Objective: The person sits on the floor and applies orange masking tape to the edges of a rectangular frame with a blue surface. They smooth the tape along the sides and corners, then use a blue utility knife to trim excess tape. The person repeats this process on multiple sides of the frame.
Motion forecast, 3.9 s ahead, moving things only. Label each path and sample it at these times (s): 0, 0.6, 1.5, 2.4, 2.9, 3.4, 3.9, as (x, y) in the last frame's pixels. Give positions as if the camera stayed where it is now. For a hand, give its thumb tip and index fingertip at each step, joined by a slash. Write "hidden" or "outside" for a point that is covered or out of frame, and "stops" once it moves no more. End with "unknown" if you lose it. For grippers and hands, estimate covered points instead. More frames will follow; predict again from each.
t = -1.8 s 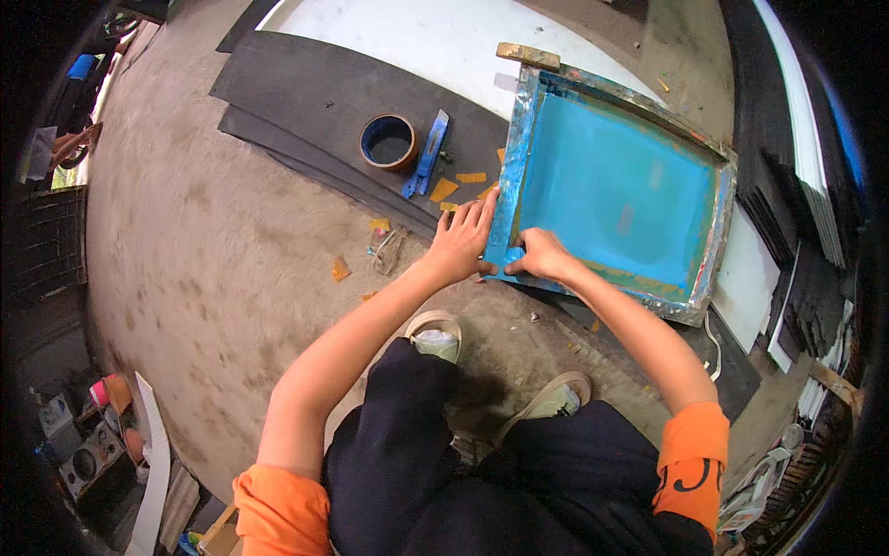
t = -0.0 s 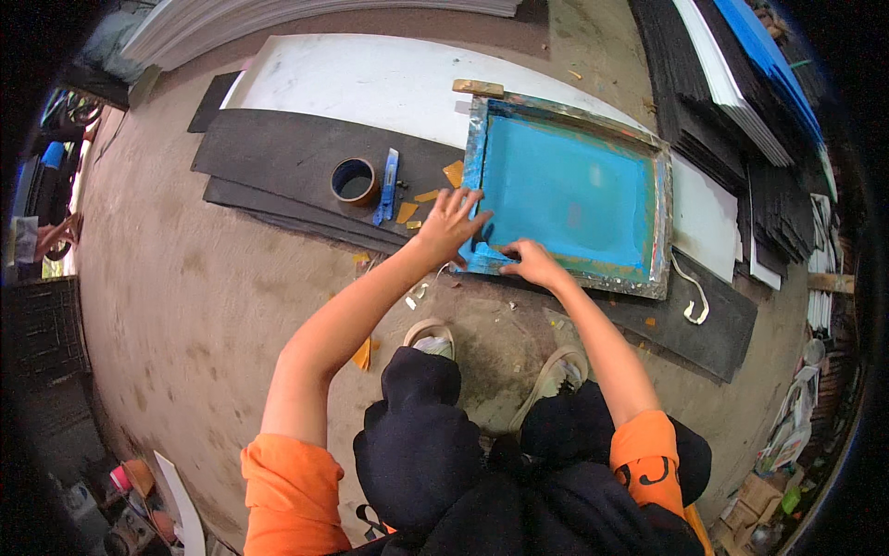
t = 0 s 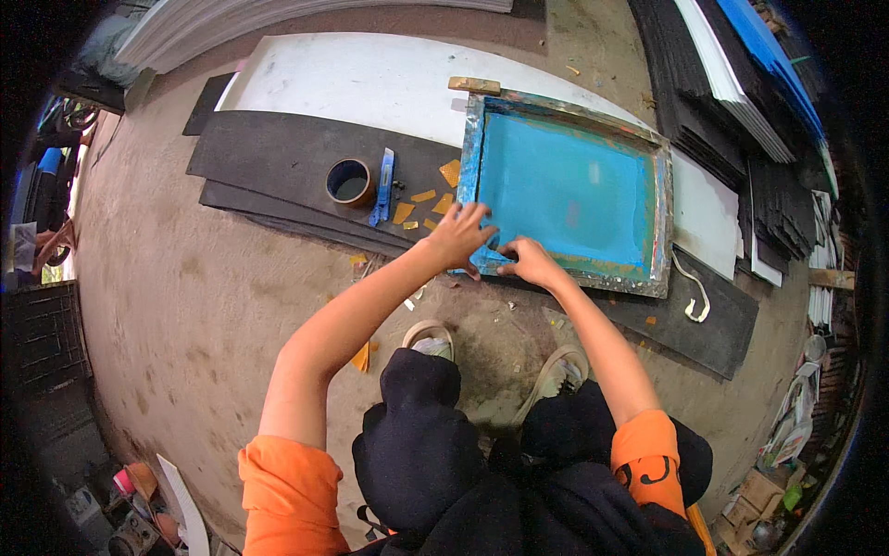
left hand: (468, 273)/(493, 231) (479, 276)/(487, 255) (474, 281)/(486, 249) (476, 280)/(488, 248) (476, 278)/(486, 247) (477, 279)/(485, 248) (476, 277)/(491, 232)
right hand: (501, 274)/(504, 253) (498, 269)/(508, 259) (495, 259)/(501, 257) (506, 255)/(506, 249) (499, 254)/(507, 254) (501, 254)/(507, 253) (495, 244)/(502, 243)

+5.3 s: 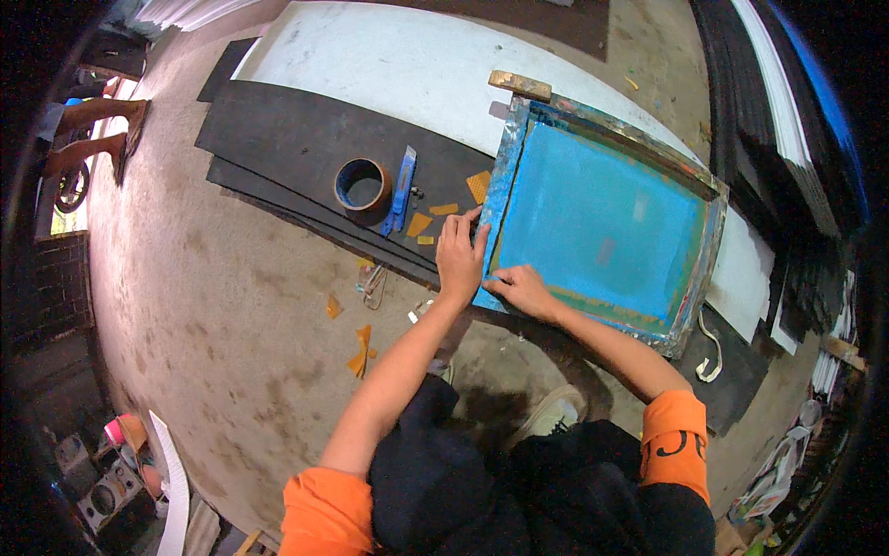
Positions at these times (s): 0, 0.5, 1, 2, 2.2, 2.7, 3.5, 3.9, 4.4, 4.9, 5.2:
crumpled blue-stained tape piece: (489, 278) (571, 238) (520, 249) (414, 315) stops
left hand: (488, 226)/(479, 211) (484, 222)/(475, 208) (489, 247)/(484, 222) (472, 258)/(462, 227) (476, 267)/(466, 231) (474, 268)/(473, 219) (478, 271)/(490, 229) (479, 271)/(491, 231) (456, 263)/(456, 231) (489, 244)/(473, 206) (489, 244)/(474, 213)
right hand: (485, 283)/(500, 293) (558, 235)/(552, 237) (526, 263)/(532, 248) (496, 286)/(503, 277) (498, 290)/(504, 283) (516, 300)/(519, 286) (514, 291)/(521, 290) (549, 266)/(551, 271) (506, 289)/(505, 282) (500, 267)/(502, 260) (497, 270)/(499, 260)

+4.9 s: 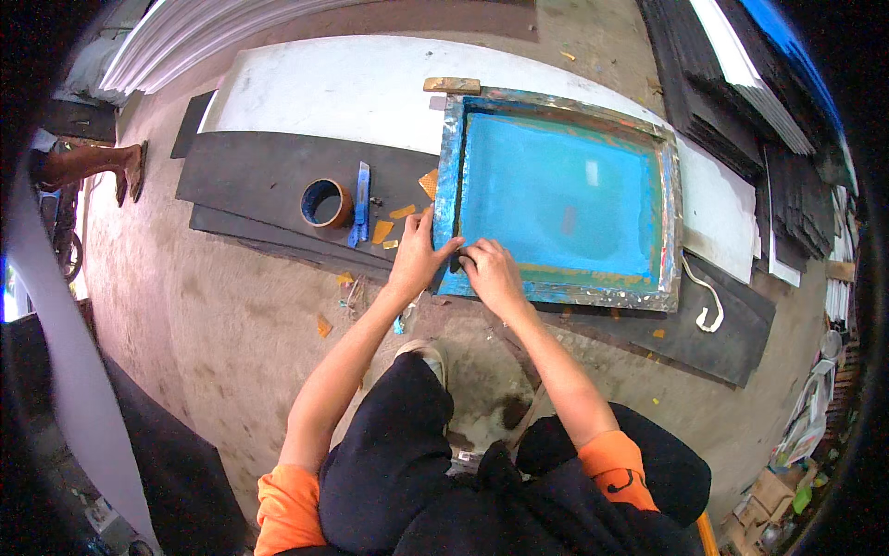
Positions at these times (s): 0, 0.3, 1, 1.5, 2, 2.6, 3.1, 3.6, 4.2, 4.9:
left hand: (452, 238)/(430, 206) (453, 239)/(432, 212) (430, 241)/(429, 218) (432, 241)/(433, 217) (436, 241)/(437, 216) (441, 239)/(438, 202) (442, 242)/(439, 195) (440, 239)/(434, 191) (442, 229)/(435, 171) (441, 230)/(433, 172)
right hand: (468, 259)/(469, 252) (466, 262)/(466, 252) (438, 228)/(452, 210) (444, 202)/(456, 192) (450, 191)/(456, 200) (454, 185)/(464, 186) (447, 182)/(455, 187) (448, 188)/(457, 187) (441, 190)/(449, 199) (442, 193)/(452, 197)

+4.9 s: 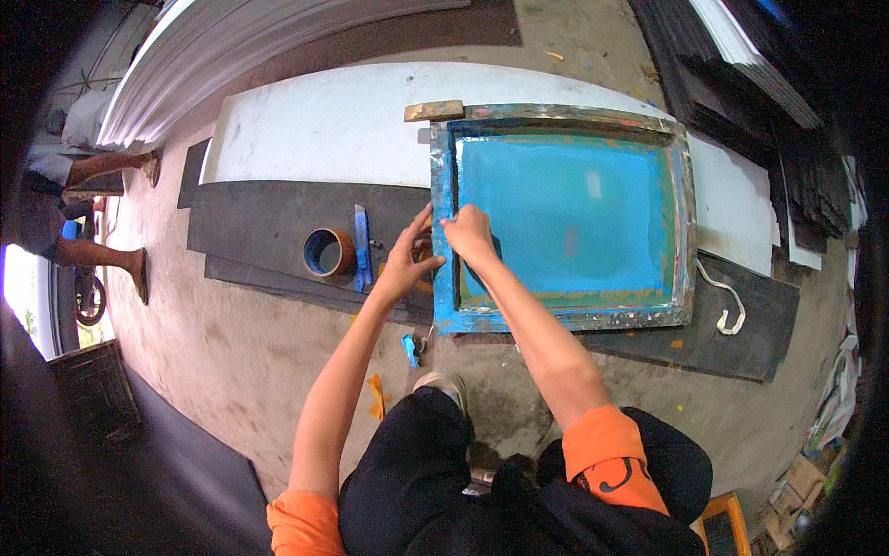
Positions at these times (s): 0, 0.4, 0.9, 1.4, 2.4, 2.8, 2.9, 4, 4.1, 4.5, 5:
thin blue-stained tape strip: hidden hidden hidden (466, 238) (448, 236) (449, 230) (452, 231) (451, 227) (454, 227) (452, 228) (442, 211)
right hand: (442, 224)/(453, 226) (448, 226)/(458, 220) (447, 218)/(458, 222) (460, 225)/(465, 215) (454, 229)/(448, 221) (463, 232)/(453, 217) (464, 228)/(453, 216) (464, 219)/(447, 207) (465, 217)/(448, 207) (463, 219)/(448, 211) (451, 213)/(451, 207)

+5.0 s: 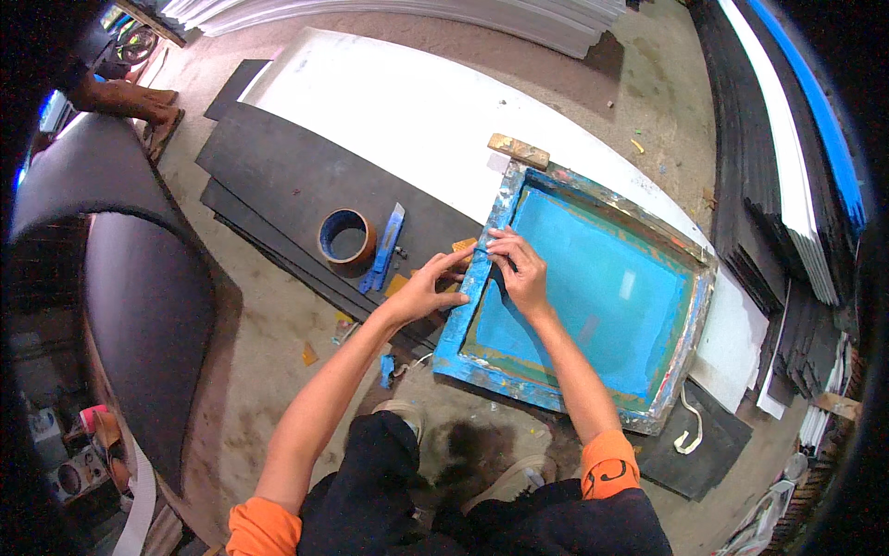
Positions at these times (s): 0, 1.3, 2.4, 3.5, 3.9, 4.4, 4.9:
thin blue-stained tape strip: (485, 252) (616, 169) (474, 296) stops
left hand: (468, 303)/(473, 246) (465, 306)/(473, 249) (470, 236)/(473, 208) (475, 241)/(481, 209) (478, 243)/(484, 211) (472, 254)/(475, 229) (462, 278)/(464, 254)
right hand: (490, 256)/(493, 250) (609, 168)/(606, 172) (478, 214)/(502, 206) (487, 217)/(500, 216) (489, 212)/(495, 222) (490, 248)/(492, 237) (494, 265)/(497, 257)

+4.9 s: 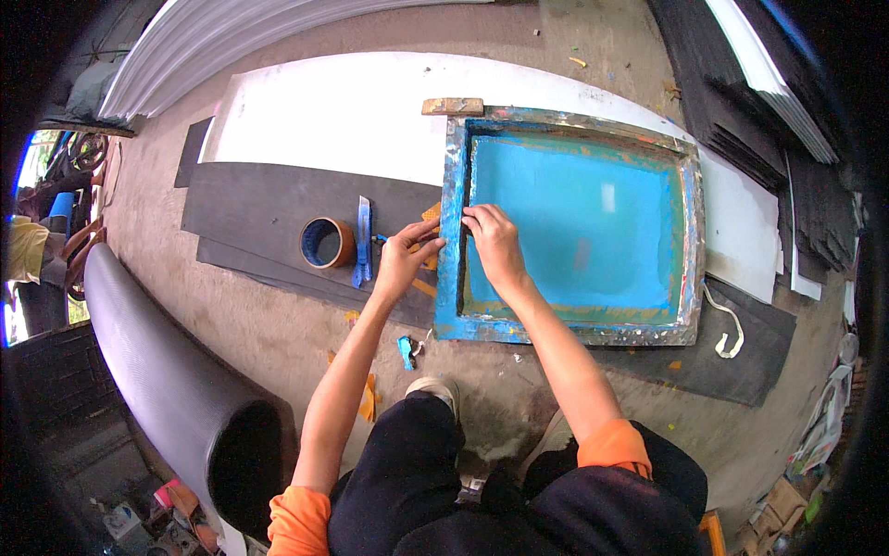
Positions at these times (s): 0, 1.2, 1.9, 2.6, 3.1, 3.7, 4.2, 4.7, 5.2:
left hand: (442, 243)/(438, 221) (440, 243)/(437, 220) (364, 250)/(367, 237) (443, 256)/(438, 232) (444, 265)/(444, 244) (398, 252)/(400, 238) (393, 258)/(398, 246) (393, 296)/(390, 284) (449, 299)/(430, 267)
right hand: (468, 221)/(468, 213) (464, 205)/(477, 201) (426, 296)/(426, 292) (463, 255)/(471, 244) (460, 246)/(470, 252) (468, 255)/(474, 249) (461, 263)/(462, 258) (529, 307)/(532, 298) (610, 313)/(620, 301)

